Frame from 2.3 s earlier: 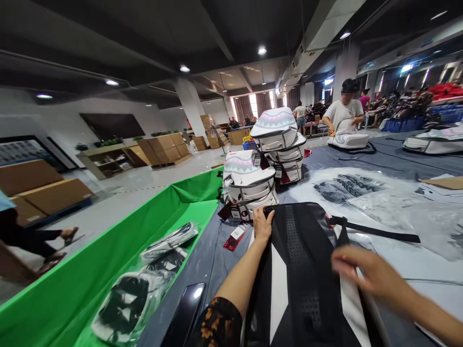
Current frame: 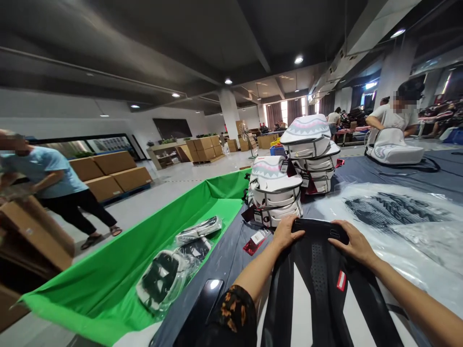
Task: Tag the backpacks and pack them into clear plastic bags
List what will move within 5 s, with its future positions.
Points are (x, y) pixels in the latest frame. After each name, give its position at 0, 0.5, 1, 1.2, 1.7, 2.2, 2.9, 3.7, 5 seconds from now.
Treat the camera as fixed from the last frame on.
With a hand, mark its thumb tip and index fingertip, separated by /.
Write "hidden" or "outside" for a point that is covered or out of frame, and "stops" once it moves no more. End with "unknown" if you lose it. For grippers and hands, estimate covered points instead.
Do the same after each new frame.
black and white backpack: (322, 287) (333, 339) (324, 299) (322, 301) (322, 303) (318, 286) (325, 305) outside (322, 303)
left hand: (303, 234)/(301, 220) (293, 261)/(298, 250) (292, 256)/(271, 236) (292, 253)/(273, 236) (294, 253)/(274, 230) (294, 254)/(274, 231) (290, 249)/(282, 232) (297, 268)/(299, 266) (331, 264)/(309, 238)
right hand: (329, 238)/(329, 225) (336, 260)/(332, 253) (287, 235)/(280, 239) (283, 235)/(286, 240) (284, 234)/(284, 239) (287, 233)/(283, 238) (353, 225)/(356, 235) (347, 275)/(337, 272) (335, 235)/(331, 227)

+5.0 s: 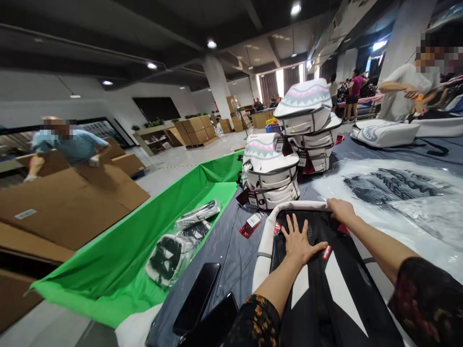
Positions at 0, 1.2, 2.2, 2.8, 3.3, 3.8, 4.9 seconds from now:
black and white backpack: (318, 280) (327, 300) (332, 299) (327, 264) (325, 270) (332, 293) (332, 293)
clear plastic bag: hidden hidden hidden (399, 202) (396, 203) (415, 242) (360, 302)
left hand: (329, 243)/(306, 219) (329, 327)/(341, 304) (335, 265)/(326, 236) (332, 270)/(324, 240) (335, 268)/(326, 239) (395, 260)/(390, 261) (322, 323)/(305, 341)
right hand: (333, 213)/(329, 206) outside (329, 234)/(324, 225) (352, 207)/(356, 211) (371, 183)/(378, 192) (431, 183)/(418, 191) (374, 323)/(371, 319)

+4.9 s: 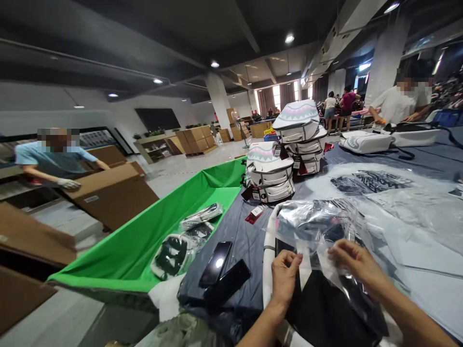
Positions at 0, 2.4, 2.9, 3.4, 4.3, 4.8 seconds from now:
black and white backpack: (322, 284) (318, 278) (319, 277) (316, 263) (330, 245) (330, 245)
clear plastic bag: (326, 241) (318, 267) (321, 276) (319, 266) (309, 268) (312, 231)
left hand: (302, 253)/(293, 270) (246, 270)/(248, 259) (273, 307)/(272, 294) (285, 300)/(285, 297) outside outside

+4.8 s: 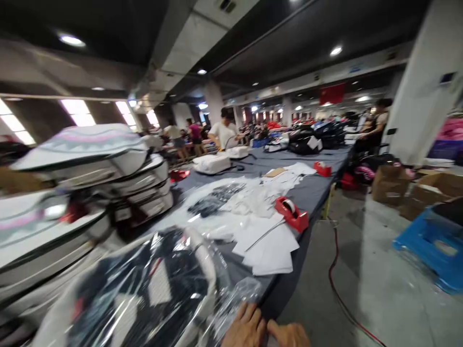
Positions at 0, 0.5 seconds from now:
clear plastic bag: (156, 294) (158, 329)
left hand: (264, 323)/(263, 323) outside
right hand: (271, 345)/(268, 340) (277, 325)/(269, 302)

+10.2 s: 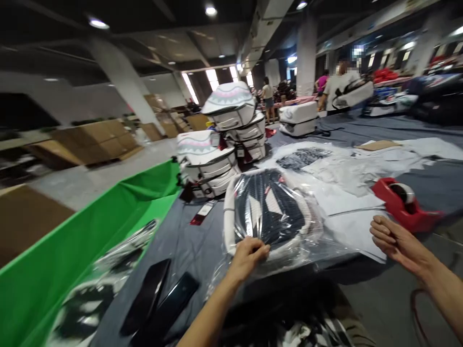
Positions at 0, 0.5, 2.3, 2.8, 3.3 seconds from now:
black and white backpack: (269, 212) (260, 214) (269, 215) (267, 215) (258, 219)
clear plastic bag: (275, 224) (264, 226) (282, 221) (282, 220) (267, 223)
left hand: (267, 245)/(262, 260) (267, 245)/(265, 257) (244, 255)/(243, 258) (244, 254)/(242, 257) (245, 254)/(243, 254)
right hand: (372, 214)/(382, 227) (290, 238)/(290, 228) unknown

